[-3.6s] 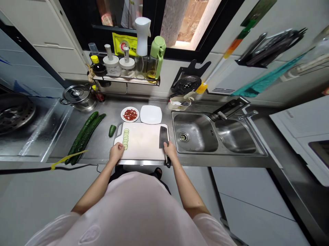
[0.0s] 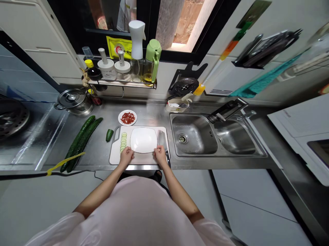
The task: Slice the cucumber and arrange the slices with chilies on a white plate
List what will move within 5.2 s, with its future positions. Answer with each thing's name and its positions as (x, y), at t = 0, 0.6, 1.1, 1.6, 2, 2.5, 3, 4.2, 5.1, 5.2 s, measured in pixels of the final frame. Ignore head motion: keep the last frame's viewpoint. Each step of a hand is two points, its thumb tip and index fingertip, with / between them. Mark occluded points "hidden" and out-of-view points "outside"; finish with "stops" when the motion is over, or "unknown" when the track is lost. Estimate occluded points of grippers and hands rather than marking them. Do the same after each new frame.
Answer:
thin cucumber slice: (122, 150) (122, 150) (122, 150) (122, 150) (122, 150) (122, 150) (122, 151) (137, 138) (141, 133) (141, 133)
left hand: (133, 151)/(132, 152) (134, 152)/(132, 153) (134, 152)/(132, 153) (134, 153)/(132, 153) (121, 154)/(119, 154) (123, 153)/(119, 153) (123, 152)/(121, 153) (132, 138)/(135, 140) (142, 136)/(140, 132) (142, 135)/(140, 131)
right hand: (155, 150)/(158, 148) (154, 151)/(157, 149) (154, 151)/(157, 149) (154, 151)/(156, 149) (156, 150)/(157, 149) (155, 151)/(155, 149) (155, 151)/(155, 149) (142, 136)/(141, 137) (146, 134)/(145, 134) (146, 134)/(145, 135)

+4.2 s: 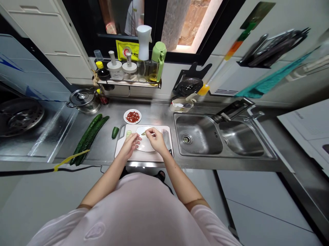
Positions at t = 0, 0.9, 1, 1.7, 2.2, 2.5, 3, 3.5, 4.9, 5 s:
left hand: (138, 134)/(140, 137) (147, 132)/(145, 129) (148, 131)/(145, 128) (149, 132)/(148, 127) (147, 132)/(147, 127) stops

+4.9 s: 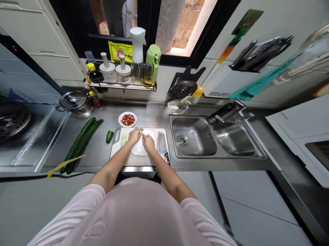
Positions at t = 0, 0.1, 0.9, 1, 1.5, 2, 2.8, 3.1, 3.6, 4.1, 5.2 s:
thin cucumber slice: hidden hidden hidden hidden (123, 151) (123, 151) (123, 151) (126, 149) (136, 138) (138, 136) (137, 133)
left hand: (142, 133)/(143, 130) (142, 133)/(143, 129) (141, 135)/(142, 131) (140, 136)/(142, 133) (135, 152)/(136, 150) (120, 153)/(118, 151) (122, 153)/(121, 152) (125, 150)/(123, 150) (134, 140)/(131, 138) (133, 136)/(133, 135) (140, 135)/(137, 133)
right hand: (144, 137)/(143, 136) (143, 138)/(143, 136) (143, 137)/(143, 136) (143, 137)/(143, 136) (145, 145)/(143, 143) (145, 149)/(143, 148) (146, 150)/(143, 148) (147, 149)/(144, 147) (144, 136)/(143, 133) (141, 133)/(140, 136) (143, 132)/(143, 135)

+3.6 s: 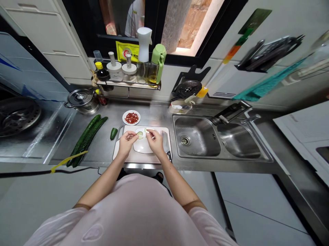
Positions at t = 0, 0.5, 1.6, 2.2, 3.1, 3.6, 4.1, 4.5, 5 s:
thin cucumber slice: (140, 135) (142, 133) (142, 130) (142, 129) (145, 131) stops
left hand: (138, 136)/(135, 134) (137, 133)/(137, 132) (145, 132)/(141, 130) (145, 132)/(141, 128) (144, 132)/(142, 130) (144, 133)/(144, 132) stops

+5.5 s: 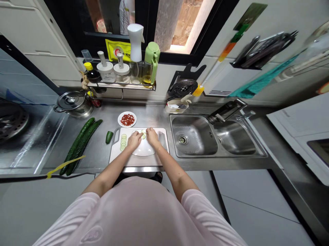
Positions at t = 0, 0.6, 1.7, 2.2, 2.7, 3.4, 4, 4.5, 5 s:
thin cucumber slice: (122, 148) (122, 148) (122, 148) (122, 148) (122, 148) (122, 148) (123, 148) (126, 143) (139, 138)
left hand: (141, 138)/(143, 134) (141, 138)/(144, 135) (140, 137)/(143, 133) (140, 139)/(143, 136) (132, 139)/(133, 135) (122, 150)/(119, 150) (122, 150)/(121, 150) (126, 143)/(124, 143) (135, 140)/(133, 139)
right hand: (147, 133)/(146, 132) (147, 133)/(146, 132) (145, 137)/(144, 135) (146, 137)/(145, 135) (147, 140)/(146, 136) (152, 148)/(149, 145) (153, 149)/(150, 146) (152, 147)/(149, 144) (140, 139)/(138, 134)

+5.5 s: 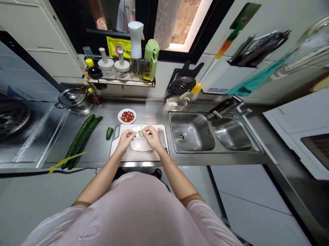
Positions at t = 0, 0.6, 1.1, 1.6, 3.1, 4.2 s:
thin cucumber slice: (141, 133) (146, 134) (149, 135) stops
left hand: (137, 133)/(135, 134) (144, 132)/(145, 133) (149, 136)/(147, 132) stops
right hand: (144, 131)/(143, 133) (148, 134)/(147, 135) (152, 136)/(150, 137) (152, 136)/(152, 137) (152, 140)/(151, 137) (152, 141)/(151, 139)

